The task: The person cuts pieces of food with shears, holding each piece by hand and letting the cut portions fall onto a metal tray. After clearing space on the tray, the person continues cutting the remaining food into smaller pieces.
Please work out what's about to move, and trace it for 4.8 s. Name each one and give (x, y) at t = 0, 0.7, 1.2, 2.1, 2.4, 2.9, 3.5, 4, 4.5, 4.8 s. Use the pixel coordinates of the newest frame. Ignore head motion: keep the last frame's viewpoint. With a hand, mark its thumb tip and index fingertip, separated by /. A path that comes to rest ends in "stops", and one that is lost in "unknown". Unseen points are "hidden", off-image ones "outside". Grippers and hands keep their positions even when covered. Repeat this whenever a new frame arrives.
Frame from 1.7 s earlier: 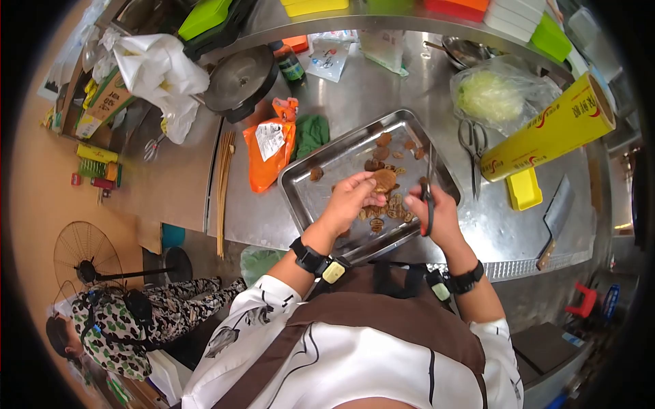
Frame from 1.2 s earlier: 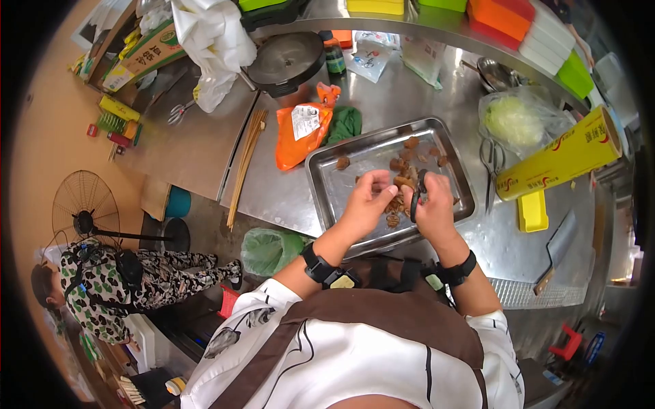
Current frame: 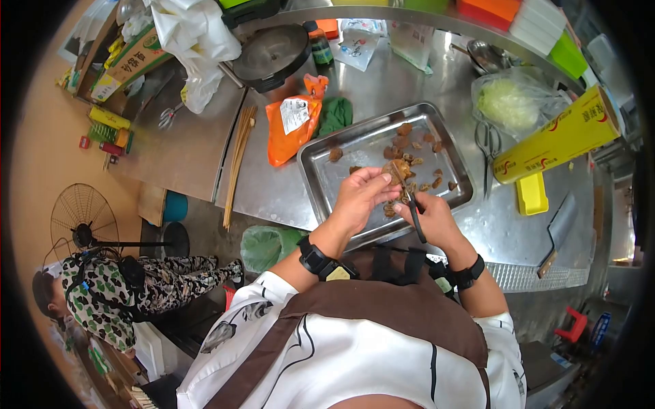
black and red kitchen shears: (410, 198) (410, 201) (417, 203) (410, 205) (410, 204) (408, 209) (408, 208) (441, 212) (451, 196) (436, 172)
round brown food piece: (396, 171) (395, 180) (391, 175) (395, 187) (393, 184) (394, 181) (393, 187) hidden hidden hidden
round brown food piece: (391, 152) (391, 152) (391, 152) (391, 152) (391, 152) (391, 152) (391, 152) (391, 151) (401, 155) (415, 175)
left hand: (387, 175)/(387, 173) (389, 181)/(388, 179) (386, 177)/(388, 176) (393, 187)/(393, 185) (390, 186)/(390, 183) (390, 183)/(387, 179) (391, 189)/(388, 187) (391, 156)/(391, 144) (402, 155)/(404, 157) (412, 179)/(413, 177)
right hand: (398, 209)/(416, 216) (398, 208)/(415, 220) (403, 213)/(420, 221) (396, 216)/(411, 225) (398, 212)/(414, 226) (395, 219)/(413, 228) (396, 218)/(413, 230) (429, 217)/(438, 232) (437, 198)/(440, 210) (420, 178)/(422, 177)

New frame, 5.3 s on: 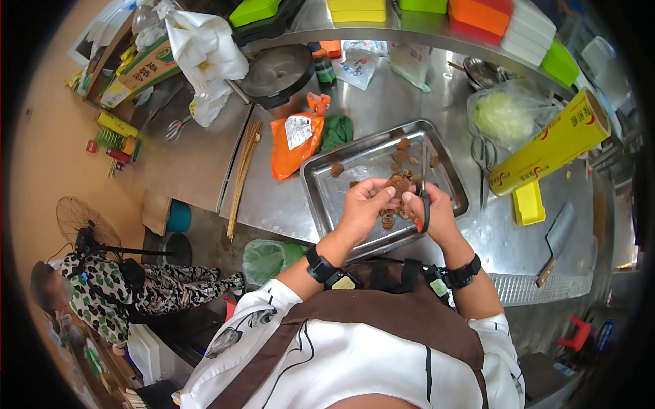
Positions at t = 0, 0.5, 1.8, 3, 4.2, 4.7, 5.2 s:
black and red kitchen shears: (423, 190) (405, 214) (402, 217) (405, 218) (445, 204) (414, 190) (412, 207)
round brown food piece: (399, 185) (384, 186) (382, 188) (386, 202) hidden hidden hidden
round brown food piece: hidden hidden hidden hidden (415, 188) (395, 191) (386, 181)
left hand: (392, 191)/(393, 185) (381, 188)/(383, 181) (381, 190)/(380, 186) (384, 202)/(385, 200) (407, 193)/(413, 190) (386, 196)/(389, 193) (375, 182)/(380, 181)
right hand: (404, 197)/(407, 197) (392, 224)/(409, 230) (391, 227)/(406, 235) (393, 227)/(408, 238) (429, 206)/(429, 207) (393, 200)/(395, 195) (398, 216)/(405, 215)

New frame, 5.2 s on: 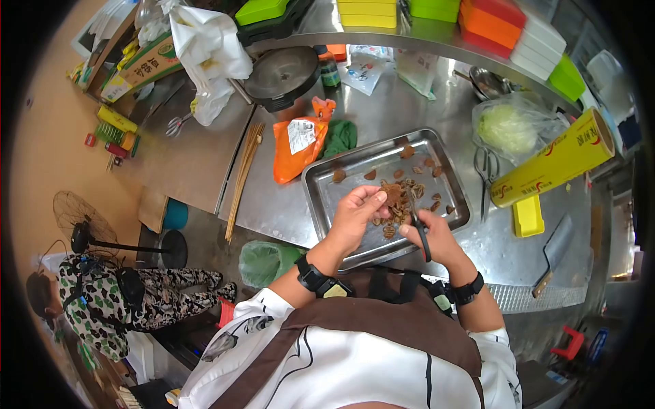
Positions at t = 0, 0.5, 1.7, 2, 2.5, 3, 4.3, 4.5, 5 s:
black and red kitchen shears: (417, 220) (418, 231) (417, 222) (410, 229) (409, 230) (410, 230) (464, 211) (448, 194) (426, 206)
round brown food piece: (392, 193) (407, 202) (394, 200) (397, 198) (397, 202) (396, 213) hidden hidden hidden
round brown food piece: (407, 151) (407, 151) (407, 151) (407, 151) (407, 151) (407, 151) (426, 180) (426, 196) (396, 186)
left hand: (381, 194)/(385, 193) (397, 202)/(399, 198) (391, 201)/(391, 198) (392, 201)/(391, 197) (393, 204)/(391, 201) (396, 213)/(394, 210) (420, 173)/(424, 171) (421, 196)/(424, 191) (387, 186)/(388, 183)
right hand: (403, 229)/(409, 228) (404, 239)/(419, 242) (403, 229)/(414, 240) (398, 237)/(410, 244) (395, 238)/(411, 248) (396, 237)/(411, 249) (448, 213)/(448, 219) (430, 194)/(430, 196) (408, 210)/(413, 212)

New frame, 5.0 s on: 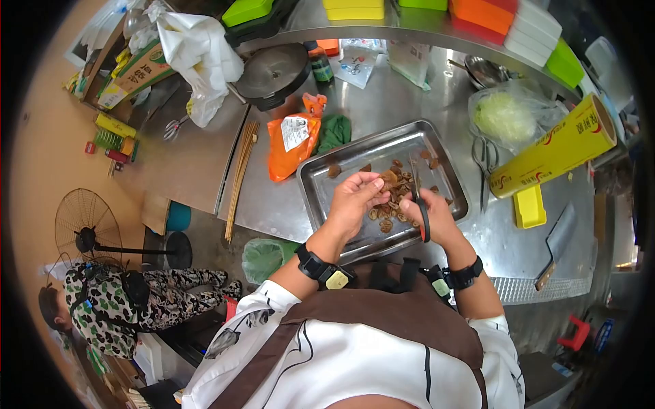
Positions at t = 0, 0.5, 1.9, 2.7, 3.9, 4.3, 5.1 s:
black and red kitchen shears: (420, 199) (412, 213) (408, 218) (401, 224) (414, 228) (417, 225) (425, 202)
round brown food piece: (388, 180) (397, 185) (392, 194) (387, 198) hidden hidden hidden
round brown food piece: (353, 187) (353, 187) (353, 187) (353, 187) hidden (373, 187) (401, 210)
left hand: (378, 181)/(380, 177) (388, 186)/(388, 181) (387, 194)/(387, 188) (383, 198)/(382, 194) (362, 195)/(368, 180) (372, 192)/(372, 184) (395, 217)/(396, 214)
right hand: (401, 205)/(407, 206) (396, 219)/(410, 224) (393, 224)/(406, 236) (387, 232)/(405, 240) (402, 233)/(413, 245) (403, 231)/(411, 237) (405, 208)/(402, 211)

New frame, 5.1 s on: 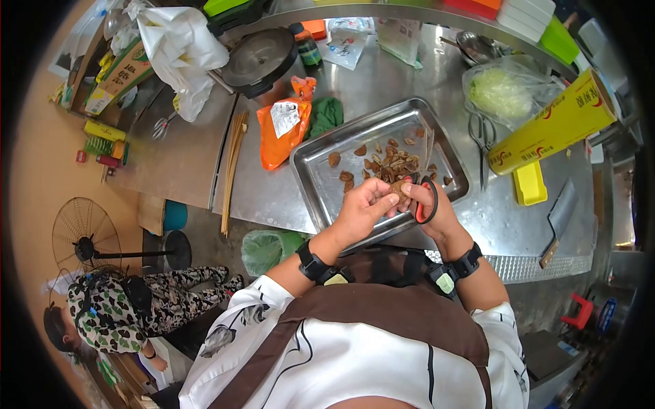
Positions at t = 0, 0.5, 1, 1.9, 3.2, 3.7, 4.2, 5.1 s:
black and red kitchen shears: (426, 180) (409, 207) (406, 207) (412, 207) (405, 206) (414, 204) (412, 181) (416, 181)
round brown food piece: (401, 189) (385, 174) (388, 178) (382, 175) (387, 191) hidden hidden hidden
round brown food piece: (346, 176) (346, 176) (346, 176) (346, 176) (346, 176) (345, 174) (386, 180) hidden
small brown food piece: (334, 160) (334, 160) (334, 160) (334, 160) (334, 160) (334, 160) (334, 160) (366, 163)
left hand: (395, 197)/(396, 194) (377, 178)/(377, 177) (382, 182)/(382, 178) (379, 180)/(379, 178) (383, 189)/(383, 186) (347, 180)/(344, 170) (379, 185)/(384, 182) (362, 168)/(367, 163)
right hand: (405, 187)/(402, 190) (394, 218)/(416, 218) (391, 214)/(416, 220) (398, 213)/(418, 221) (394, 213)/(409, 226) (401, 209)/(414, 221) (394, 186)/(395, 179) (399, 190)/(402, 179)

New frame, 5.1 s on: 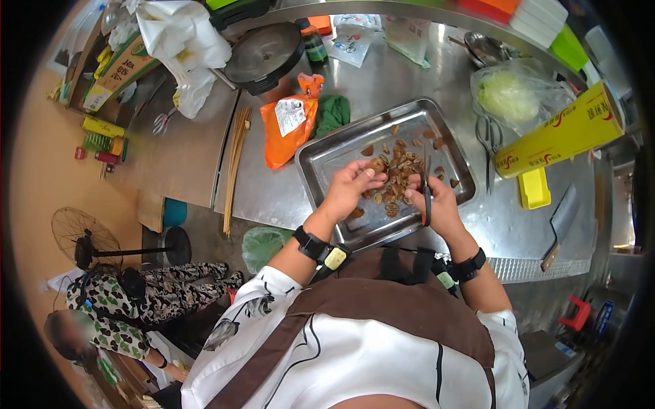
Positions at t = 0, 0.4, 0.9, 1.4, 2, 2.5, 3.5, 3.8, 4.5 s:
black and red kitchen shears: (426, 185) (424, 182) (437, 175) (432, 180) (429, 184) (418, 186) (341, 192) (315, 217) (332, 203)
small brown food piece: (376, 166) (401, 179) (410, 179) (402, 186) (402, 179) (391, 176) hidden hidden hidden
left hand: (371, 170)/(376, 165) (395, 183)/(401, 177) (403, 187)/(406, 186) (394, 183)/(394, 178) (394, 181)/(392, 176) (383, 181)/(387, 167) (330, 214)/(332, 212) (301, 227)/(306, 220) (301, 216)/(311, 213)
right hand: (409, 194)/(412, 183) (401, 190)/(405, 177) (417, 178)/(414, 177) (412, 186)/(411, 182) (408, 185)/(411, 184) (398, 184)/(405, 170) (322, 201)/(323, 196) (300, 226)/(300, 221) (322, 210)/(326, 203)

